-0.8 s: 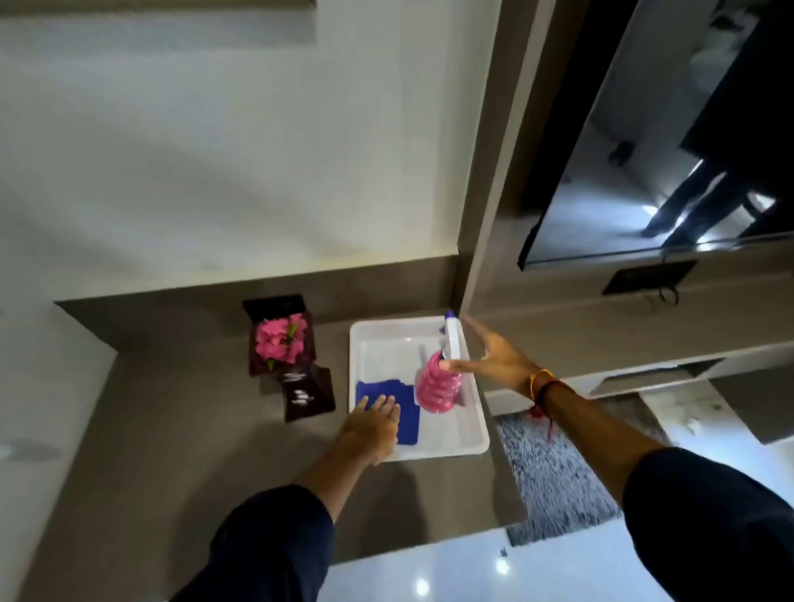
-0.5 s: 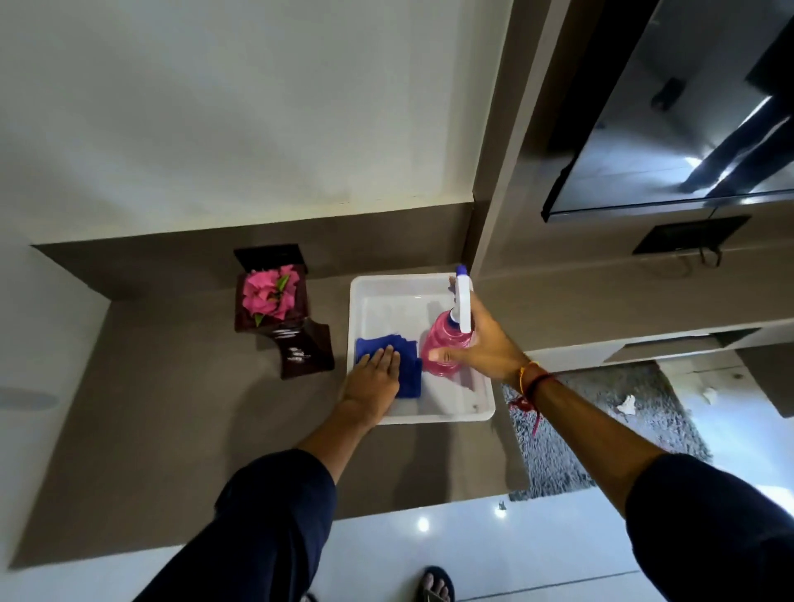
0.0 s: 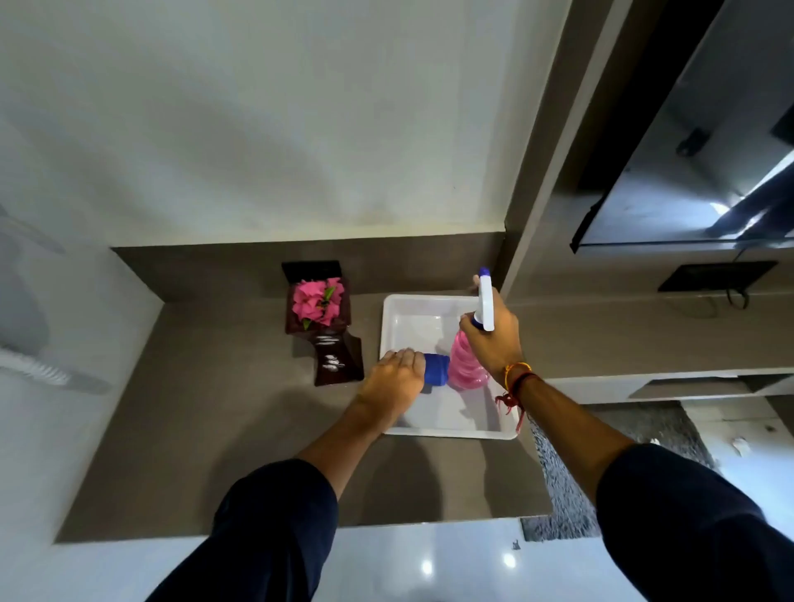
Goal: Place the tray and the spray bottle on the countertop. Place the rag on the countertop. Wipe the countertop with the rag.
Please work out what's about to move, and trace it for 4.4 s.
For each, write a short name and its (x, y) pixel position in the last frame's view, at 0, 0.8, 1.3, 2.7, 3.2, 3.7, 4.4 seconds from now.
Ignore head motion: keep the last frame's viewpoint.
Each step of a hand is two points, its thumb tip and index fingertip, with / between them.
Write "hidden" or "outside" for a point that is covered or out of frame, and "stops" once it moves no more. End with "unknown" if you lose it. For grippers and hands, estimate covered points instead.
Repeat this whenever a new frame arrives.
blue rag: (433, 369) (282, 441) (301, 426) (308, 420) (282, 390) (334, 361) (317, 376)
pink spray bottle: (471, 348) (338, 499) (368, 458) (466, 361) stops
left hand: (406, 387)/(411, 371) (258, 475)/(258, 445) (271, 455)/(272, 430) (305, 414)/(302, 407) (279, 388)/(274, 382) (365, 371)/(326, 352) (347, 378)/(307, 368)
right hand: (466, 318)/(475, 293) (314, 437)/(316, 426) (353, 399)/(356, 377) (332, 323)/(346, 261) (330, 340)/(342, 283) (329, 341)/(345, 287) (324, 341)/(340, 292)

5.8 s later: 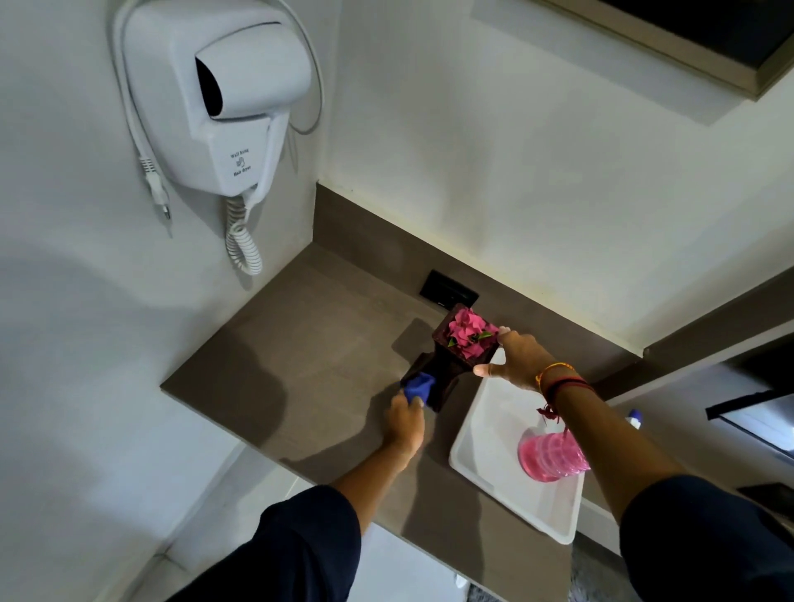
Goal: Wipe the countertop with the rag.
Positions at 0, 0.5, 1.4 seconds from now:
blue rag: (419, 387) (442, 377) (464, 411)
left hand: (412, 400)/(411, 400) (450, 420)/(453, 372) (457, 408)/(456, 395)
right hand: (473, 371)/(495, 339) (474, 368)/(486, 342) (527, 396)/(508, 430)

